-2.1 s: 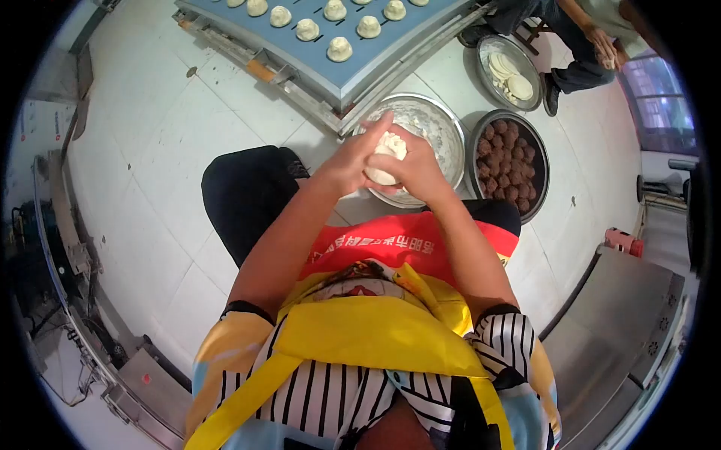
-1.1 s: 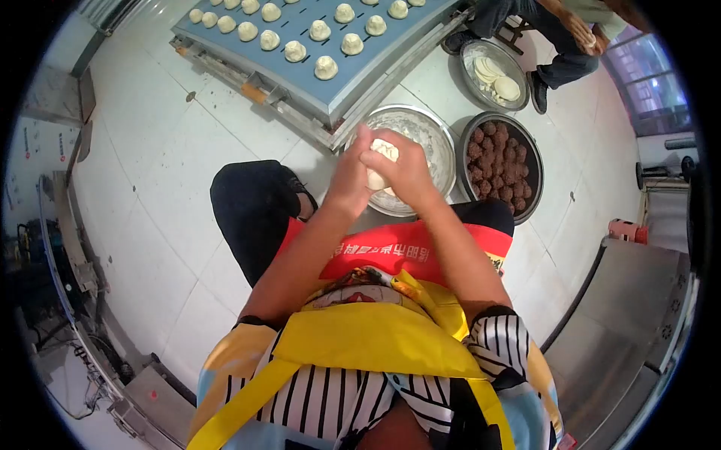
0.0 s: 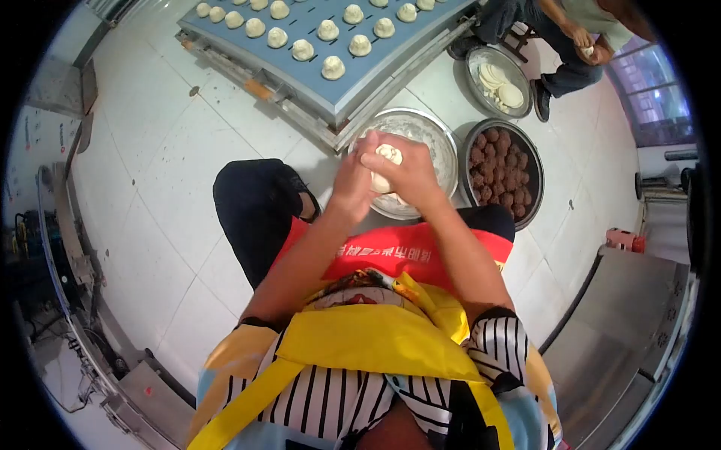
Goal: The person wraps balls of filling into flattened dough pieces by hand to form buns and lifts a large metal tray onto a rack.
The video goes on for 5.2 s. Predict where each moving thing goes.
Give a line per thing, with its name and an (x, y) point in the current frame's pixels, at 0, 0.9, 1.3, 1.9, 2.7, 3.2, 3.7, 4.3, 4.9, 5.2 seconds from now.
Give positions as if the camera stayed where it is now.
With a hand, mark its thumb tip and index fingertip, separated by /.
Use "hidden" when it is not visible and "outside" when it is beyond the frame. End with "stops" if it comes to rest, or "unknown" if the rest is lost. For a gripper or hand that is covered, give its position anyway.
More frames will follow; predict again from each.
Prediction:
white filled dough bun: (385, 166) (381, 167) (381, 162) (379, 163) (364, 168) (367, 148) (380, 142) (405, 154) (406, 142) (399, 141)
left hand: (369, 133)/(384, 141) (368, 130)/(386, 141) (362, 131)/(381, 138) (355, 129)/(381, 138) (350, 126)/(386, 147) (324, 128)/(374, 130) (386, 163)/(392, 134) (373, 123)/(410, 139) (378, 112)/(413, 134) (370, 112)/(410, 135)
right hand: (364, 166)/(364, 141) (363, 158)/(362, 159) (361, 153)/(361, 140) (360, 156)/(360, 140) (368, 162)/(375, 149) (383, 141)/(388, 126) (427, 103)/(426, 118) (383, 177)/(401, 138) (379, 160)/(401, 125) (374, 163)/(394, 124)

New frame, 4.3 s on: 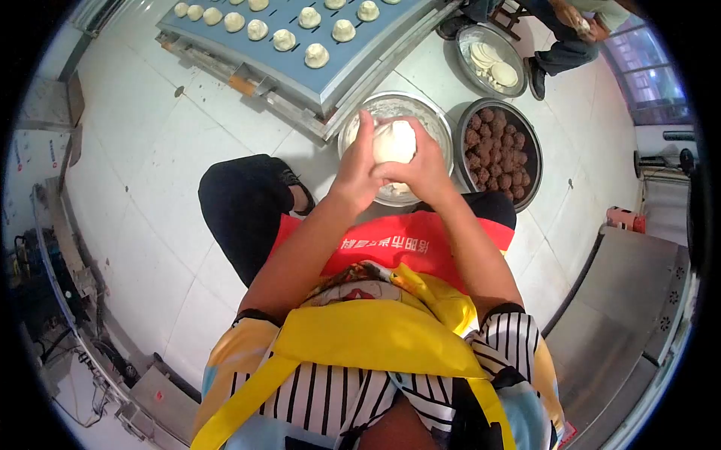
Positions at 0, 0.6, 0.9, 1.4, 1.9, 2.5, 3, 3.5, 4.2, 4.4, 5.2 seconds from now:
white filled dough bun: (393, 143) (393, 129) (385, 129) (385, 141) (375, 145) (359, 145) (357, 144) (342, 107) (285, 6) stops
left hand: (356, 111)/(399, 126) (359, 100)/(401, 121) (351, 101)/(397, 122) (347, 103)/(392, 122) (337, 107)/(391, 121) (319, 109)/(372, 112) (318, 120)/(362, 112) (293, 66)/(340, 72) (200, 118)/(209, 115) (204, 118)/(212, 116) (209, 105)/(218, 105)
right hand: (370, 169)/(388, 126) (364, 152)/(386, 112) (358, 155)/(379, 111) (358, 165)/(370, 118) (356, 168)/(359, 117) (340, 171)/(351, 116) (339, 172)/(347, 113) (343, 134)/(316, 93) (282, 9)/outside (282, 10)/(277, 0) (281, 12)/(274, 3)

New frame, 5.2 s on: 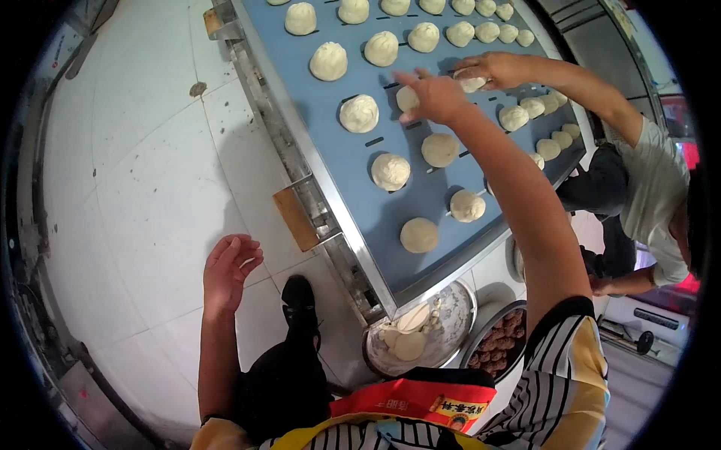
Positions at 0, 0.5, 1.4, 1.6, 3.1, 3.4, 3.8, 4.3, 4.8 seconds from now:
white filled dough bun: (410, 99) (408, 99) (452, 104) (452, 104) hidden hidden hidden hidden hidden
left hand: (232, 238)/(247, 238) (237, 245)/(252, 245) (489, 407)/(489, 378) (462, 345)/(457, 330) unknown
right hand: (414, 111)/(411, 83) (403, 109)/(404, 84) (399, 412)/(402, 387) (408, 394)/(410, 373) unknown

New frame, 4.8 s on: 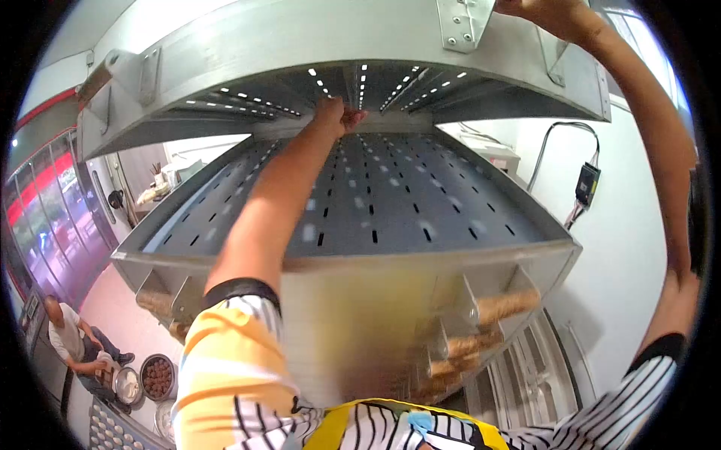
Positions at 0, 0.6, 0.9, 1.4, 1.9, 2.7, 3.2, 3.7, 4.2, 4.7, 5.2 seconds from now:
large metal steamer tray with blue liner: (349, 73) (342, 75) (293, 87) (125, 184) hidden hidden hidden hidden hidden hidden hidden
left hand: (342, 96)/(354, 106) (305, 80)/(322, 83) (231, 107)/(251, 105) (29, 207)/(59, 184) unknown
right hand: outside (487, 71)/(490, 42) (507, 181)/(506, 131) unknown

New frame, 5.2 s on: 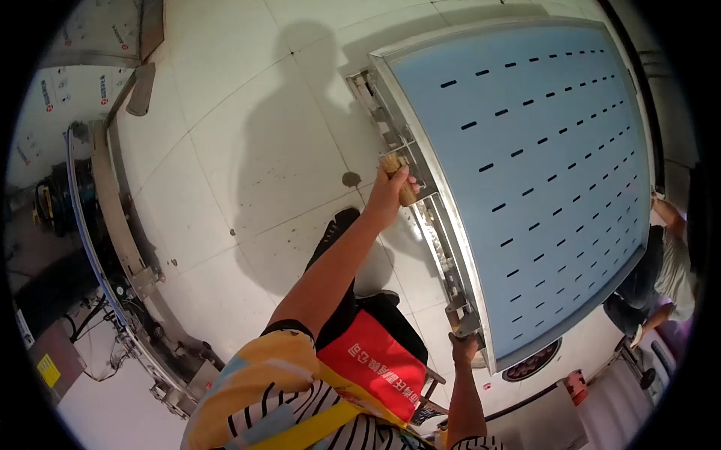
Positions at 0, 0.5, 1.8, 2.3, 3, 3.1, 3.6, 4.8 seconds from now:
large metal steamer tray with blue liner: (535, 174) (543, 192) stops
left hand: (406, 166)/(403, 164) (464, 277)/(472, 265) (455, 328)/(469, 319) (455, 443)/(443, 439) (482, 438)/(483, 434) (482, 444)/(484, 439) outside (494, 374)/(498, 368)
right hand: (448, 335)/(461, 331) (443, 345)/(444, 340) (431, 321)/(429, 315) (448, 445)/(461, 440) outside outside outside (487, 326)/(490, 324)

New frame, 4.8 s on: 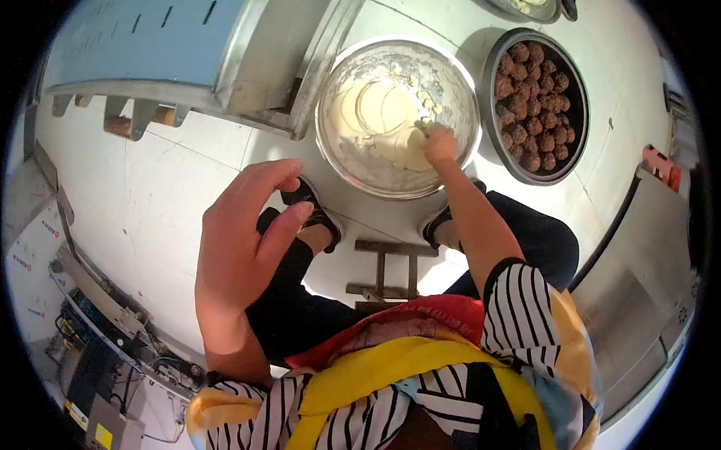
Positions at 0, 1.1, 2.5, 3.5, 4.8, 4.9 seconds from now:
flat round dough wrapper: (408, 147) (504, 254) (483, 259) (425, 350) (406, 333) (407, 333)
brown ball of filling: hidden hidden (498, 283) (427, 346) (408, 331) (410, 329)
left hand: (301, 203)/(294, 165) (427, 226)/(514, 191) (465, 244)/(506, 209) (429, 373)/(431, 316) (414, 324)/(410, 276) (416, 326)/(409, 275)
right hand: (424, 139)/(429, 135) (556, 254)/(565, 222) (495, 297)/(524, 271) (453, 334)/(460, 325) (426, 339)/(432, 337) (436, 330)/(443, 326)

